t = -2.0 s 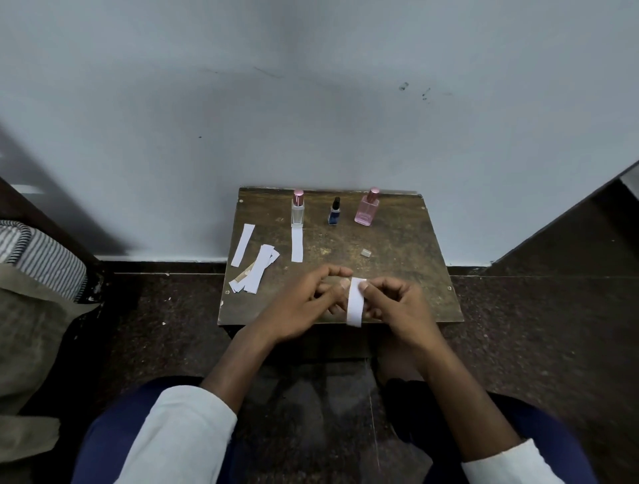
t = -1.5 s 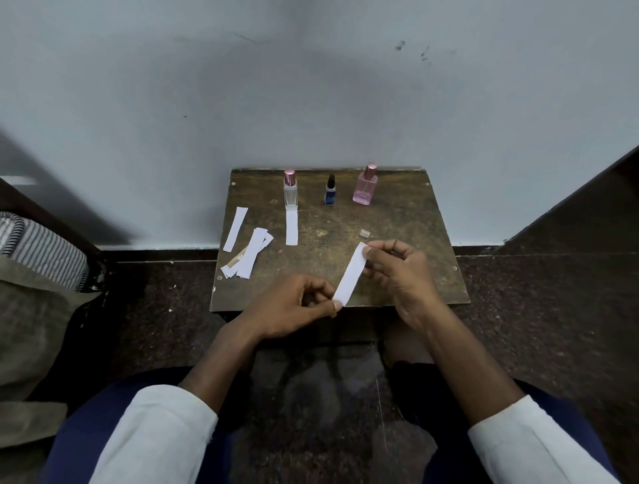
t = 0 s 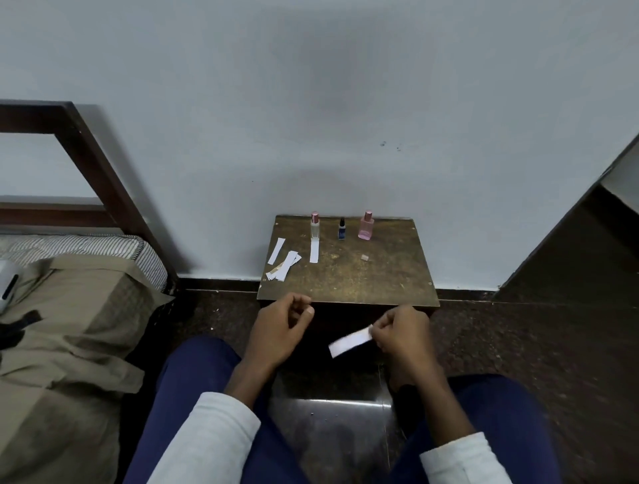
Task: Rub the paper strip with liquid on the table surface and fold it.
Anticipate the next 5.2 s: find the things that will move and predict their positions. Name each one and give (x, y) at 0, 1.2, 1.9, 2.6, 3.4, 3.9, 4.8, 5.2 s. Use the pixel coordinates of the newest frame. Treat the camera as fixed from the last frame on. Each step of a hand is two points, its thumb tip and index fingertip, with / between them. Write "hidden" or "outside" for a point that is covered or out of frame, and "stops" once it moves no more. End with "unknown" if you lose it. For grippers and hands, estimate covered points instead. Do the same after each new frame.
white paper strip: (350, 341) (350, 299) (359, 306) (353, 311) (377, 292) (368, 325) (339, 304) (329, 293)
left hand: (310, 309)/(310, 302) (328, 325)/(326, 326) (329, 321)/(326, 321) (331, 308)/(318, 276) (342, 300)/(325, 266) (335, 298)/(328, 287) (337, 297)/(334, 297) (325, 277)/(321, 279)
right hand: (373, 330)/(374, 336) (371, 298)/(374, 297) (369, 318)/(372, 316) (365, 309)/(369, 310) (385, 305)/(389, 304) (385, 317)/(387, 318) (356, 322)/(368, 329) (346, 322)/(363, 328)

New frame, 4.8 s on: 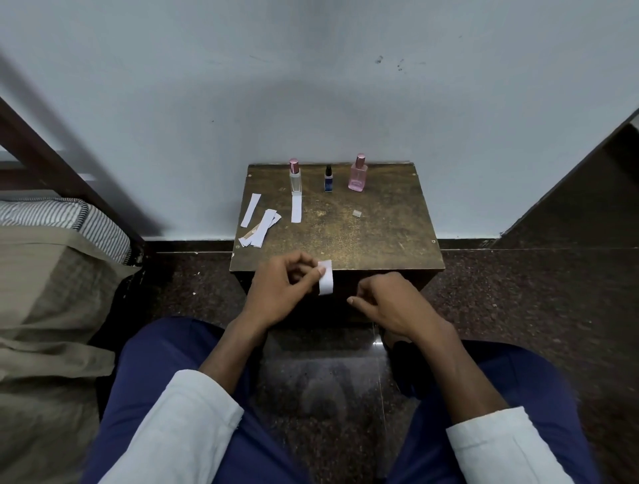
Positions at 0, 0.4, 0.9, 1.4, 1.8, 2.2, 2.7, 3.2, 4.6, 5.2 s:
white paper strip: (326, 278) (311, 272) (329, 284) (324, 303) (319, 277) (302, 300) (319, 275) (317, 327) (327, 317) (325, 308)
left hand: (323, 270)/(320, 271) (305, 252)/(300, 254) (319, 280)/(318, 280) (322, 284)/(317, 283) (310, 265)/(313, 262) (298, 253)/(302, 254) (319, 280)/(315, 279) (323, 309)/(319, 307) (321, 286)/(321, 293) (330, 290)/(318, 287)
right hand: (348, 297)/(362, 304) (336, 299)/(357, 304) (344, 313)/(350, 287) (346, 313)/(353, 300) (328, 298)/(335, 250) (327, 307)/(339, 250) (332, 303)/(347, 249) (337, 311)/(348, 254) (333, 297)/(344, 246) (325, 290)/(320, 286)

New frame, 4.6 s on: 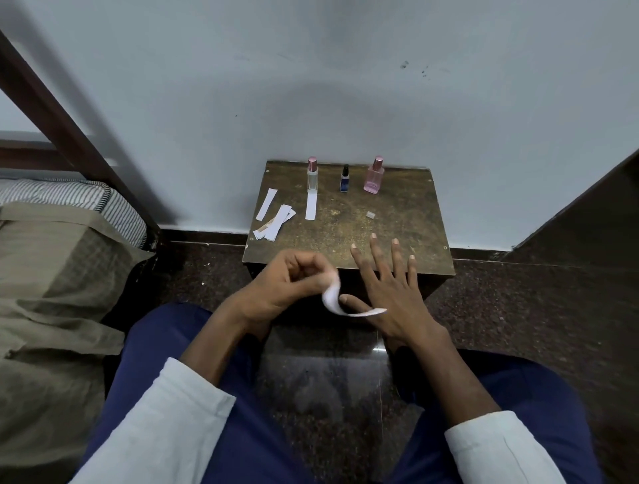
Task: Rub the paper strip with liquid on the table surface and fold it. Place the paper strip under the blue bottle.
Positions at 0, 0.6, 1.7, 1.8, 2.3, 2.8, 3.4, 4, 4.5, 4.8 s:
white paper strip: (339, 309) (335, 302) (346, 262) (348, 254) (354, 256) (339, 217) stops
small blue bottle: (344, 181) (344, 181) (344, 181) (344, 181) (344, 181) (344, 181) (344, 181) (350, 179) (350, 194) (350, 195)
small clear cap: (370, 215) (370, 215) (370, 215) (370, 215) (370, 215) hidden hidden (369, 185) (363, 184) (357, 186)
left hand: (336, 278)/(335, 285) (341, 285)/(329, 282) (322, 263)/(321, 271) (318, 248)/(321, 261) (310, 239)/(311, 242) (332, 208)/(332, 207) (341, 189)/(330, 170) (352, 181)/(350, 174) (352, 194)/(352, 185) (352, 195)/(351, 186)
right hand: (343, 293)/(357, 244) (336, 285)/(332, 281) (371, 266)/(372, 266) (377, 259)/(374, 258) (364, 246)/(367, 247) (344, 204)/(342, 195) (362, 210)/(367, 200) (370, 188)/(370, 180) (366, 184)/(365, 175) (361, 183)/(360, 175)

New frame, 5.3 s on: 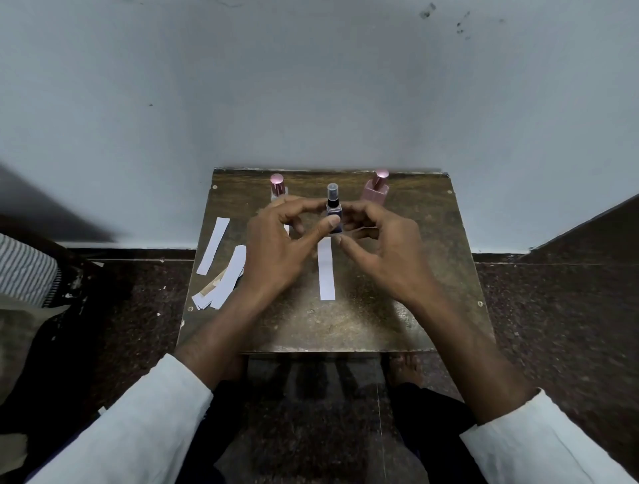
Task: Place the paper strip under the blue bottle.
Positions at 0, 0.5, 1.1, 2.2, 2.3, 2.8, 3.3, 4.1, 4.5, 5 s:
white paper strip: (326, 268) (325, 267) (328, 238) (324, 238) stops
small blue bottle: (333, 214) (355, 203) (344, 201) (324, 204) stops
small clear cap: (332, 191) (363, 177) (348, 180) (328, 187) (327, 186) (324, 189) stops
left hand: (333, 216)/(328, 199) (323, 264)/(320, 236) (322, 237)/(321, 206) (317, 236)/(310, 209) (316, 237)/(308, 210) (314, 239)/(310, 210) (317, 237)/(313, 210) (284, 243)/(286, 231) (243, 279)/(244, 267) (215, 329)/(215, 305)
right hand: (336, 235)/(340, 205) (353, 218)/(358, 197) (342, 213)/(347, 195) (329, 213)/(327, 197) (328, 211)/(326, 196) (327, 215)/(324, 201) (330, 216)/(327, 201) (351, 251)/(345, 245) (337, 265)/(339, 260) (315, 310)/(327, 274)

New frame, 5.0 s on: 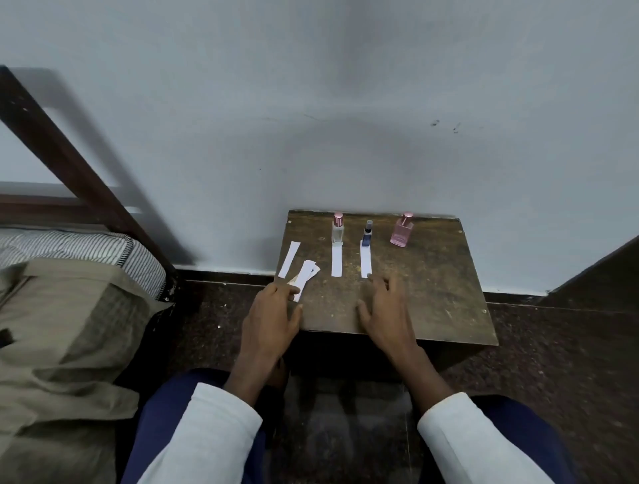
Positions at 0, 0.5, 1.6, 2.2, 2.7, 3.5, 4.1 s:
white paper strip: hidden hidden (303, 284) (308, 274) (333, 264) (341, 269) (365, 257)
left hand: (297, 305)/(297, 291) (306, 286)/(293, 280) (276, 272)/(277, 268) (288, 270)/(290, 269) (318, 274)/(322, 262) (322, 273)/(324, 276) (307, 270)/(312, 269)
right hand: (361, 303)/(369, 280) (322, 291)/(323, 288) (291, 308)/(302, 299) (302, 291)/(313, 291) (330, 258)/(335, 263) (324, 272)/(324, 270) (354, 255)/(353, 252)

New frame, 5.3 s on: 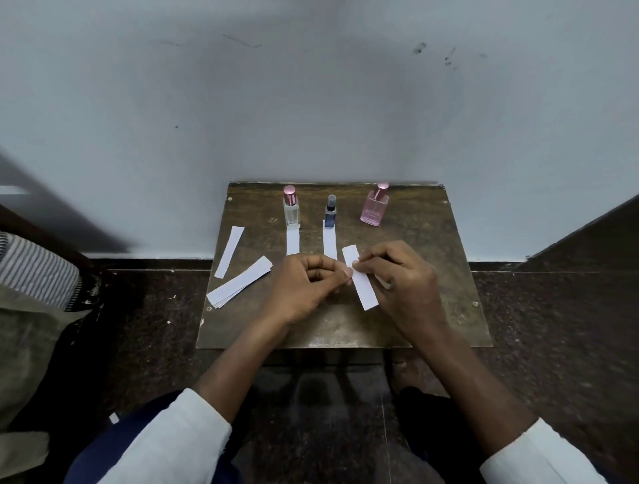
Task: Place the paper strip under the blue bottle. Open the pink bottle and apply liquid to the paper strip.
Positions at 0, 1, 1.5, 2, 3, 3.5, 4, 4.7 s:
white paper strip: (360, 277) (382, 287) stops
pink perfume bottle: (374, 208) (376, 205) (373, 218) (374, 239) (371, 232) (368, 241) (368, 233) (370, 233)
shiny pink bottle cap: (381, 190) (382, 188) (384, 194) (390, 213) hidden hidden hidden hidden
left hand: (347, 272)/(346, 274) (376, 254)/(375, 256) (367, 237)/(354, 216) (373, 245)/(364, 232) (373, 241)/(367, 235) (377, 254)/(358, 245) (372, 248)/(363, 223) (375, 244)/(364, 218)
right hand: (362, 270)/(366, 263) (369, 208)/(386, 186) (379, 219)/(378, 203) (391, 217)/(389, 207) (394, 231)/(405, 230) (390, 213)/(378, 210) (393, 204)/(387, 210) (399, 206)/(386, 204)

